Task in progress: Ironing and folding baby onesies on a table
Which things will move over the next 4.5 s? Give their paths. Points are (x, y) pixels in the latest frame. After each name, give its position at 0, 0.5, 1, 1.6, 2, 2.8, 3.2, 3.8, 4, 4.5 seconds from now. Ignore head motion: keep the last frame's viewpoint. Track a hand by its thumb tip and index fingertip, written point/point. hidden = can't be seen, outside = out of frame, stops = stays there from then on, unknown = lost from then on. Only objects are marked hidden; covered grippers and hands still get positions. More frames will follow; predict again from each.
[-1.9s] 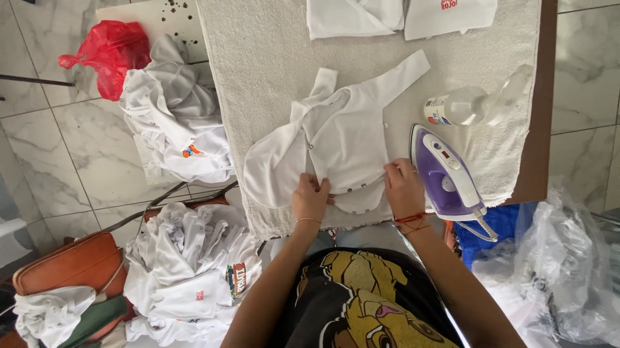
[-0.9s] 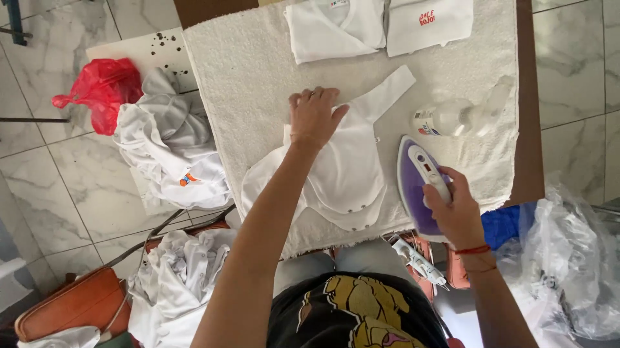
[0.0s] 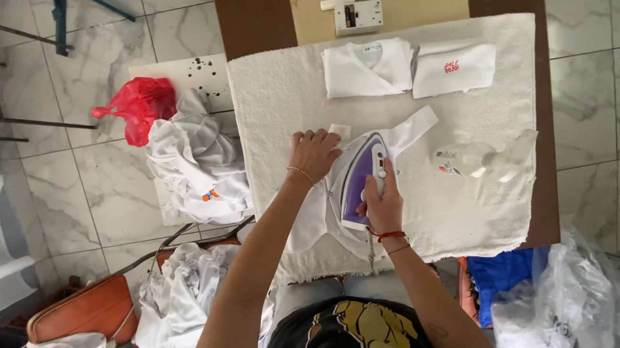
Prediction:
white baby onesie with teddy bear print: (331, 191) (333, 191) (327, 188) (347, 193) (344, 193) (351, 200) (333, 206) (324, 196) (325, 191) (337, 183)
purple and white steam iron: (365, 181) (360, 206) (347, 205) (384, 207) (376, 190) (455, 227) (441, 258) stops
left hand: (335, 151)/(332, 142) (322, 150)/(314, 154) (303, 162)/(295, 166) (307, 164)/(297, 163) (313, 168)/(299, 167) (290, 219)/(290, 222) (290, 219)/(290, 204) (338, 274)/(343, 268) (344, 278)/(345, 264) (351, 245)/(354, 211)
right hand: (367, 183)/(382, 164) (362, 201)/(374, 180) (350, 199)/(365, 181) (382, 203)/(392, 180) (376, 180)/(386, 162) (435, 215)/(449, 197) (338, 136)/(337, 135) (382, 203)/(372, 204) (379, 198)/(378, 195) (391, 193)/(392, 192)

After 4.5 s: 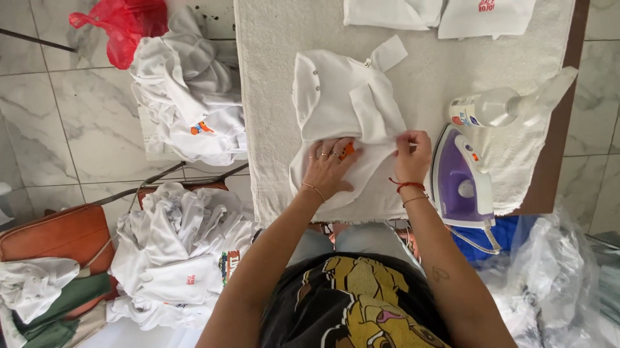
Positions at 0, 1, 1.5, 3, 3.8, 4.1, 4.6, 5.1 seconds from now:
purple and white steam iron: (462, 175) (450, 181) (368, 176) (313, 193) (342, 193) (376, 182) (408, 189) (400, 199)
left hand: (349, 191)/(358, 154) (347, 205)/(347, 189) (349, 206)/(355, 206) (280, 177)/(277, 178) (274, 174)/(274, 175) (276, 175)/(275, 176) (304, 186)/(301, 185) (347, 222)/(353, 216)
right hand: (401, 138)/(402, 136) (458, 189)/(491, 181) (379, 182)/(377, 158) (331, 207)/(314, 187) (360, 210)/(336, 198) (391, 197)/(372, 178) (415, 198)/(417, 166) (408, 211)/(397, 188)

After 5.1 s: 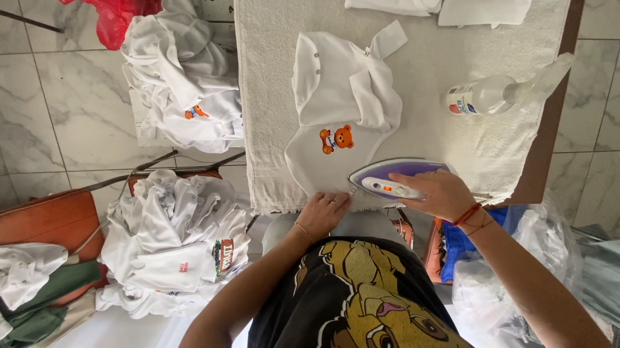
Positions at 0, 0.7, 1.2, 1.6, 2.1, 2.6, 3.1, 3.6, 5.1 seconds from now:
purple and white steam iron: (397, 182) (433, 177) (447, 197) (447, 197) (447, 197) (447, 197) (401, 185) (360, 164) (450, 162)
clear spray bottle: (498, 95) (498, 95) (492, 91) (436, 134) (421, 144) (520, 113) (527, 111) stops
left hand: (343, 208)/(349, 202) (334, 214)/(345, 207) (324, 224)/(330, 220) (317, 220)/(318, 220) (305, 214)/(309, 214) (338, 216)/(332, 200) (289, 180)/(279, 185) (293, 184)/(284, 186) (366, 155)/(349, 139)
right hand: (404, 197)/(394, 174) (436, 188)/(446, 159) (483, 85)/(519, 57) (399, 172)/(381, 167) (401, 171)/(374, 155) (505, 125)/(561, 109) (409, 186)/(409, 164) (372, 190)/(351, 177) (445, 156)/(472, 135)

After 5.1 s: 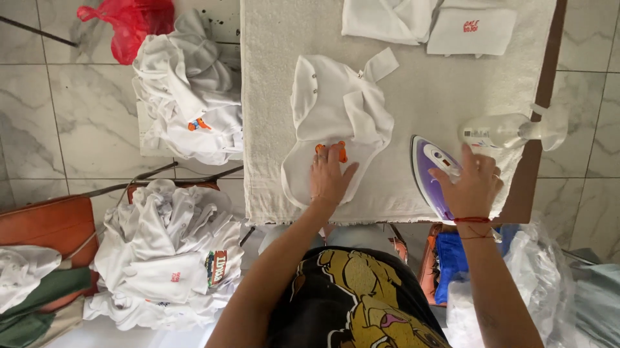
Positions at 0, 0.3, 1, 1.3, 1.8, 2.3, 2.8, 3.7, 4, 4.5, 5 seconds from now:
white baby onesie with teddy bear print: (339, 128) (334, 122) (307, 149) stops
left hand: (357, 166)/(342, 151) (374, 140)/(361, 134) (245, 118)/(229, 119) (299, 200)/(286, 172) (275, 161)/(271, 155) (273, 178)/(281, 169) (274, 140)/(284, 135) (341, 144)/(341, 140) (340, 143)/(337, 141) (345, 138)/(344, 138) (353, 124)/(353, 128)
right hand: (431, 168)/(456, 149) (406, 148)/(391, 114) (376, 125)/(378, 110) (358, 141)/(358, 137) (338, 132)/(320, 147) (335, 151)/(338, 151) (327, 151)/(340, 143) (356, 144)/(356, 142) (344, 140)/(346, 136) (354, 144)/(354, 133) (361, 144)/(361, 137)

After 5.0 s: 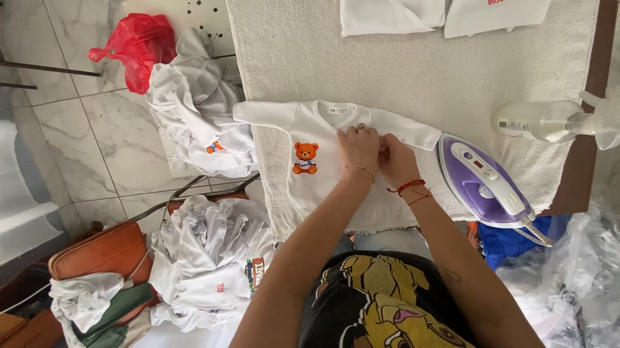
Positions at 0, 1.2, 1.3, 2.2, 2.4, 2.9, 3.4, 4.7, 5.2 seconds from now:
white baby onesie with teddy bear print: (327, 159) (324, 166) (324, 166) (324, 168) (314, 143) (330, 170) (328, 161) (327, 149) (332, 155)
left hand: (367, 137)/(369, 139) (276, 120)/(267, 121) (264, 121)/(258, 122) (239, 112)/(227, 109) (170, 150)/(171, 152) (257, 223)/(253, 229) (336, 217)/(344, 206) (295, 171)/(290, 159) (320, 141)/(303, 131)
right hand: (379, 156)/(379, 148) (372, 161)/(371, 152) (372, 160)/(371, 152) (416, 125)/(425, 119) (477, 122)/(474, 125) (421, 198)/(422, 194) (376, 208)/(362, 202) (366, 148)/(371, 151) (338, 136)/(356, 129)

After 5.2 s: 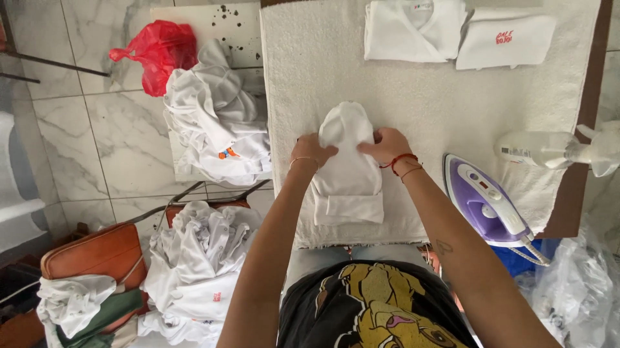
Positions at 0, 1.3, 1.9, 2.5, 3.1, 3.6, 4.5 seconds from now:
white baby onesie with teddy bear print: (348, 166) (352, 158) (352, 158) (351, 154) (353, 150) (354, 165) (335, 175)
left hand: (337, 153)/(321, 142) (342, 230)/(345, 219) (345, 219)/(338, 218) (343, 216)/(338, 213) (341, 213)/(338, 209) (331, 140)/(310, 131) (334, 238)/(340, 225)
right hand: (356, 149)/(371, 144) (352, 227)/(360, 228) (362, 218)/(360, 214) (359, 214)/(361, 212) (364, 206)/(365, 202) (386, 126)/(404, 118) (367, 243)/(368, 220)

